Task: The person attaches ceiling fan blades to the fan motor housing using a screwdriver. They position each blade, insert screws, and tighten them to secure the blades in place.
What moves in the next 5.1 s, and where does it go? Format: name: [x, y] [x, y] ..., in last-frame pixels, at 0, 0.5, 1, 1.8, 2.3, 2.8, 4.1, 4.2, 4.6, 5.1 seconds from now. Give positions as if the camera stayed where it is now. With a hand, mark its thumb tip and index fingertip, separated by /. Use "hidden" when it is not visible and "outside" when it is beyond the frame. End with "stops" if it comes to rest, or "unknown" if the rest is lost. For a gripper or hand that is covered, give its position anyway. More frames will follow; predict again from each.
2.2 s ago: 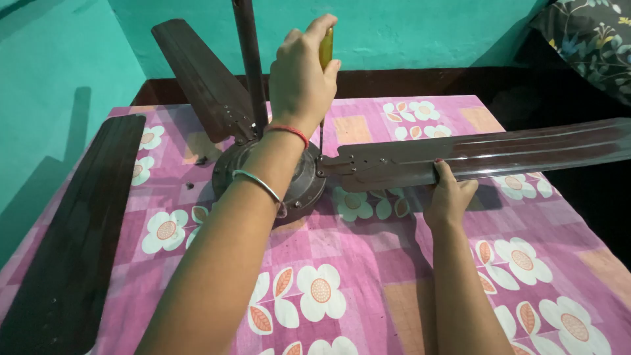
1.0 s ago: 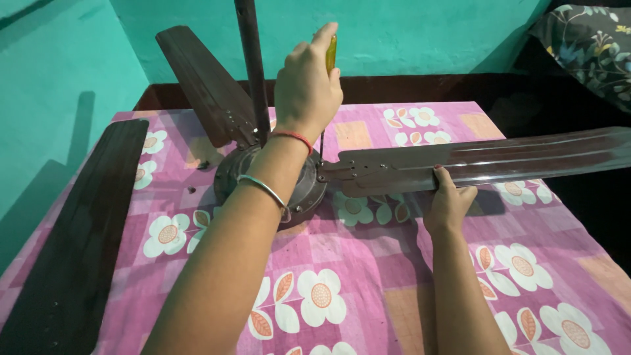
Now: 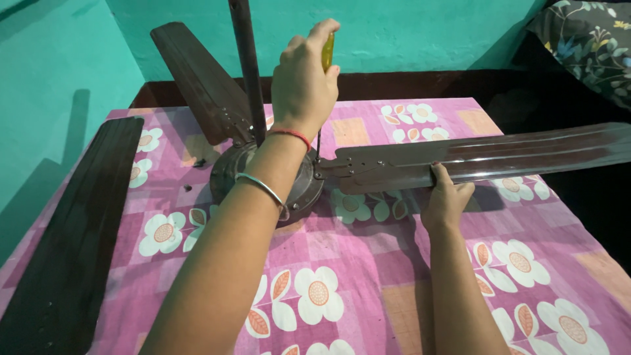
left hand: [336, 66]/[335, 21] [331, 70]/[326, 17] [338, 68]/[329, 21] [335, 67]/[332, 19] [334, 65]/[326, 20] [330, 58]/[322, 10] [330, 60]/[326, 10] [337, 65]/[331, 24] [330, 65]/[327, 25] [327, 61]/[320, 9]

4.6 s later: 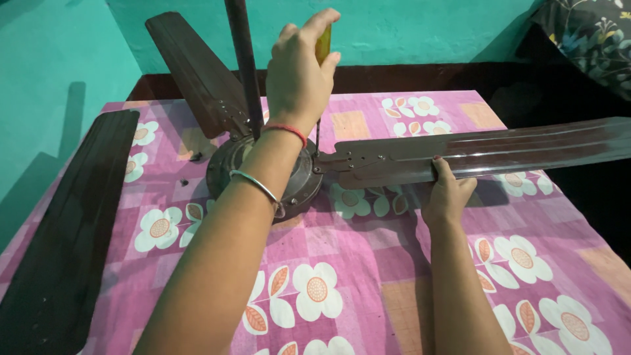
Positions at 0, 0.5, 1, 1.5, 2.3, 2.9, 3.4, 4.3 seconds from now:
left hand: [332, 60]/[329, 19] [330, 56]/[323, 3] [332, 54]/[327, 4] [338, 61]/[333, 11] [336, 56]/[337, 3] [331, 60]/[330, 7] [335, 63]/[329, 4] [335, 64]/[334, 13]

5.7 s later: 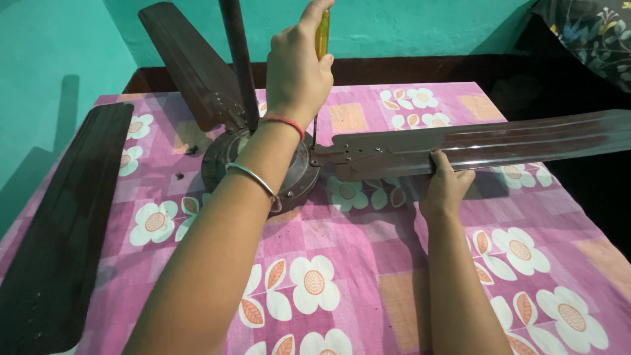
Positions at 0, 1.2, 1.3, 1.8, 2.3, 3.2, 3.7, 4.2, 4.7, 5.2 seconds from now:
yellow-handled screwdriver: [319, 59] [314, 71] [298, 71] [325, 201] [327, 236] [315, 233] stops
glossy brown fan blade: [475, 146] [473, 147] [473, 146] [470, 147] [469, 148] [461, 149] [460, 130] [450, 105] [431, 118] [431, 118]
left hand: [331, 55]/outside [327, 69]/[317, 7] [313, 67]/[297, 10] [333, 197]/[313, 175] [322, 237]/[314, 222] [277, 151]/[243, 102] [274, 149]/[239, 104] [281, 149]/[240, 111] [283, 150]/[237, 107] [146, 134]/[122, 127]
right hand: [435, 149]/[450, 147] [431, 148]/[441, 149] [424, 149]/[427, 152] [408, 149]/[388, 153] [394, 152]/[389, 156] [352, 165]/[343, 164] [355, 158]/[345, 158] [363, 152]/[351, 152] [380, 152]/[386, 153] [227, 181]/[218, 170]

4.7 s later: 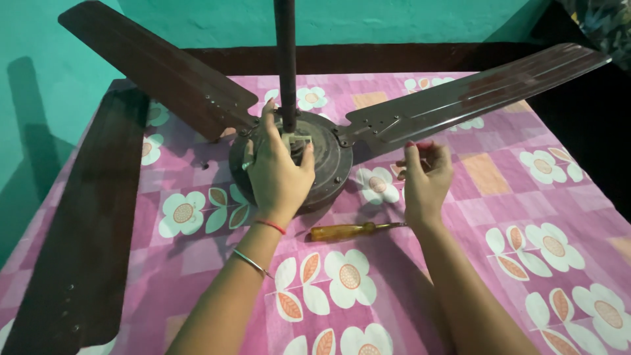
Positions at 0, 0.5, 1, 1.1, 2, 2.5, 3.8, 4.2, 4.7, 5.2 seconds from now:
yellow-handled screwdriver: [352, 231] [352, 231] [352, 231] [352, 231] [352, 231] [352, 231] [352, 231] [359, 231] [353, 198] [277, 112]
small dark screw: hidden hidden hidden hidden hidden hidden [383, 156] [374, 176] [371, 174] [354, 136]
left hand: [312, 144]/[268, 99] [169, 125]/[144, 118] [174, 157]/[163, 145] [167, 158]/[161, 147] [153, 157]/[146, 145] [157, 155]/[148, 145] [296, 151]/[291, 150] [360, 243]/[339, 223] [348, 205]/[349, 185] [292, 111]/[262, 54]
right hand: [410, 145]/[415, 147] [258, 176]/[250, 165] [203, 176]/[196, 147] [214, 182]/[215, 145] [175, 167]/[173, 168] [210, 184]/[211, 175] [383, 163]/[383, 152] [377, 186]/[373, 173] [375, 182]/[372, 170] [361, 141]/[358, 130]

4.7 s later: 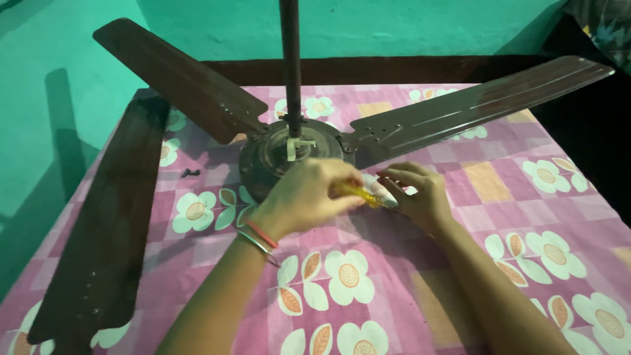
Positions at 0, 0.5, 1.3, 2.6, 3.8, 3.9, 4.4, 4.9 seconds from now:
yellow-handled screwdriver: [363, 194] [294, 110] [281, 95] [356, 54] [353, 56] [353, 57] [358, 51] [355, 55]
small dark screw: [380, 176] [363, 139] [348, 138] [345, 146] stops
left hand: [358, 203]/[359, 183] [306, 111]/[281, 59] [298, 97]/[267, 50] [358, 54]/[349, 2] [352, 55]/[348, 6] [352, 55]/[348, 4] [374, 43]/outside [369, 55]/[358, 1]
right hand: [383, 183]/[381, 171] [369, 144]/[367, 133] [353, 147]/[349, 135] [347, 151]/[347, 137] stops

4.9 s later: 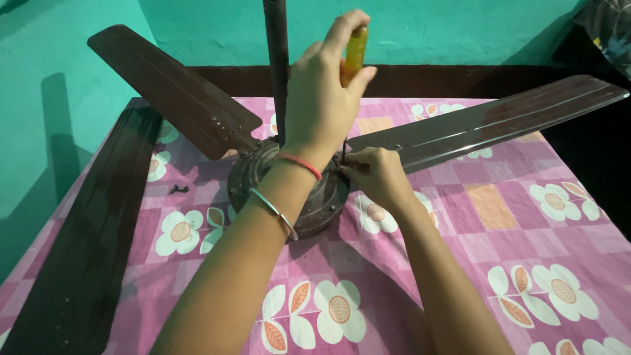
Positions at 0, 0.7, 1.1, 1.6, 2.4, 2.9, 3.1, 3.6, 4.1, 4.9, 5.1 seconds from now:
yellow-handled screwdriver: [352, 79] [358, 76] [369, 78] [362, 76] [368, 75] [360, 69] [365, 74] [355, 76] stops
left hand: [369, 76]/[358, 22] [375, 70]/[378, 3] [383, 84]/[386, 19] [378, 76]/[385, 7] [377, 74]/[380, 1] [361, 72]/outside [373, 80]/[374, 18] [369, 77]/[374, 7] [371, 72]/[371, 12] [375, 67]/[362, 19] [372, 55]/[372, 4]

